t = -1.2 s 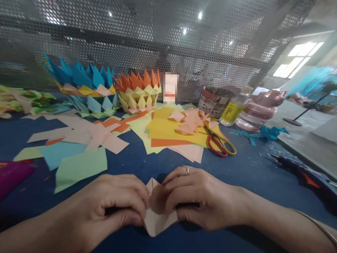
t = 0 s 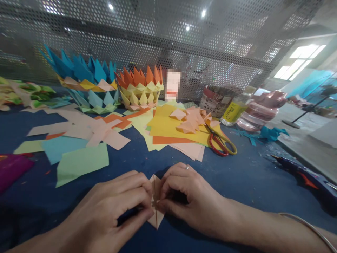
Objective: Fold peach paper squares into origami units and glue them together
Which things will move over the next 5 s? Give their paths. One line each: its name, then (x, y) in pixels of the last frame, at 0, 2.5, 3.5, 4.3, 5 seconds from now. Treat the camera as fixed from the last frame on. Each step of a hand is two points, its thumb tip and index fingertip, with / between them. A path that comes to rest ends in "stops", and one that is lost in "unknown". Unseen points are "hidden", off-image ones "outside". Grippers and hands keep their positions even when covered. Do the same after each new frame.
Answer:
right hand: (156, 203)/(163, 206) (171, 191)/(154, 202) (175, 197)/(157, 208) (154, 247)/(159, 212) (154, 222)/(163, 220)

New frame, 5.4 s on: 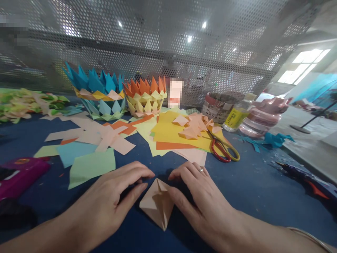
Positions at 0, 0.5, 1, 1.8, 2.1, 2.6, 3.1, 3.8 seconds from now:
peach origami paper square: (158, 203) (158, 205) (156, 210) (156, 206) (162, 205) (163, 205) (165, 203) (164, 201)
left hand: (147, 180)/(154, 178) (151, 188)/(154, 183) (149, 190)/(158, 181) (147, 187)/(157, 177) (139, 214)/(156, 221) (142, 228)/(159, 230) (146, 221)/(165, 222) (164, 241)/(163, 230)
right hand: (169, 188)/(168, 186) (172, 196)/(175, 196) (171, 195)/(174, 196) (166, 211)/(171, 221) (175, 213)/(172, 221) (173, 207)/(172, 229) (179, 207)/(177, 230) (161, 218)/(171, 219)

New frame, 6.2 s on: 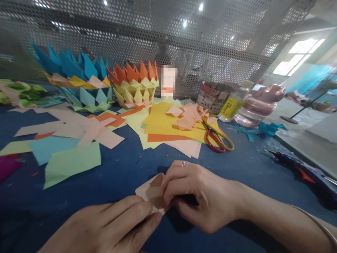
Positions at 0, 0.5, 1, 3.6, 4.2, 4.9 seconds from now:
peach origami paper square: (154, 194) (154, 196) (156, 198) (161, 179) (164, 182) (164, 182)
left hand: (149, 241)/(160, 215) (140, 239)/(156, 223) (143, 245)/(155, 222) (142, 235)/(157, 211) (141, 219)/(158, 191) (142, 219)/(156, 199)
right hand: (178, 201)/(169, 220) (159, 201)/(161, 193) (173, 185)/(162, 194) (167, 190)/(162, 199) (167, 188)/(164, 197) (172, 186)/(169, 201)

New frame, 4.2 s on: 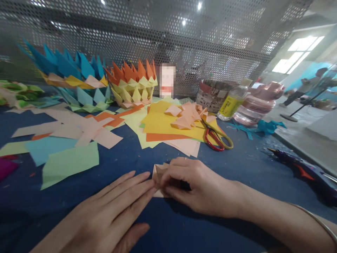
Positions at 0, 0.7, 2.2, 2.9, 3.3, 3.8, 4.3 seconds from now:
peach origami paper square: (162, 181) (162, 181) (164, 181) (166, 181) (161, 178) (154, 193) (152, 192)
left hand: (139, 218)/(157, 190) (141, 218)/(155, 198) (147, 226)/(158, 198) (147, 224)/(160, 198) (133, 184)/(142, 164) (148, 184)/(153, 185) (146, 183)/(147, 191)
right hand: (165, 187)/(163, 196) (171, 185)/(167, 200) (180, 194)/(164, 201) (172, 178)/(182, 178) (170, 170)/(173, 176) (161, 185)/(166, 187) (159, 185)/(163, 193)

